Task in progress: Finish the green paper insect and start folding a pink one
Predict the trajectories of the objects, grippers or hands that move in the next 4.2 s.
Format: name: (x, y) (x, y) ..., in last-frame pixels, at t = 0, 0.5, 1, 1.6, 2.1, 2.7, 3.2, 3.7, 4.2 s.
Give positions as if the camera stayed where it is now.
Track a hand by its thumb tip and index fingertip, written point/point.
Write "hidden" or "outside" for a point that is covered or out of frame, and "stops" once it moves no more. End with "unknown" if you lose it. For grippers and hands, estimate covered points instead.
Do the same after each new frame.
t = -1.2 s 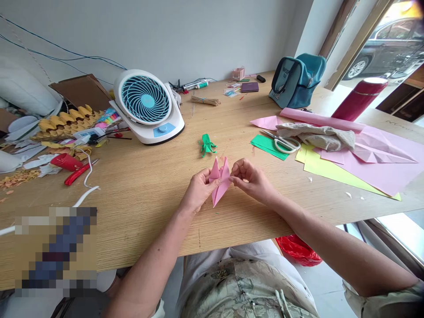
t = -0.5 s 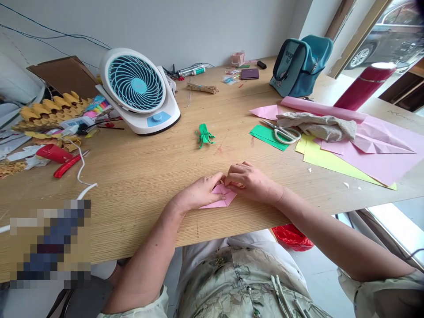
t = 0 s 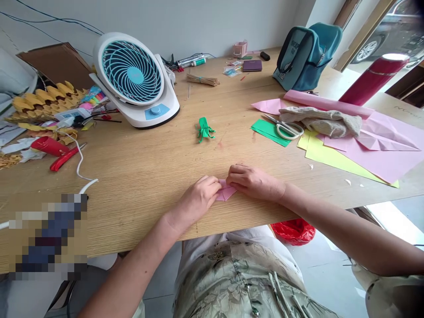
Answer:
pink folded origami paper: (225, 190) (224, 189) (223, 187) (222, 187) (221, 185) stops
left hand: (218, 192)/(225, 191) (222, 202)/(227, 195) (222, 196)/(225, 194) (222, 197)/(227, 197) (221, 193)/(225, 192) (213, 195)/(215, 200) (218, 193)/(219, 194) (212, 203)/(223, 189) (213, 203)/(223, 189)
right hand: (230, 183)/(229, 188) (232, 190)/(233, 191) (230, 191)/(230, 190) (231, 194)/(230, 195) (228, 191)/(229, 193) (228, 191)/(229, 193) (224, 189)/(228, 192) (226, 187)/(231, 191) (230, 187)/(230, 189)

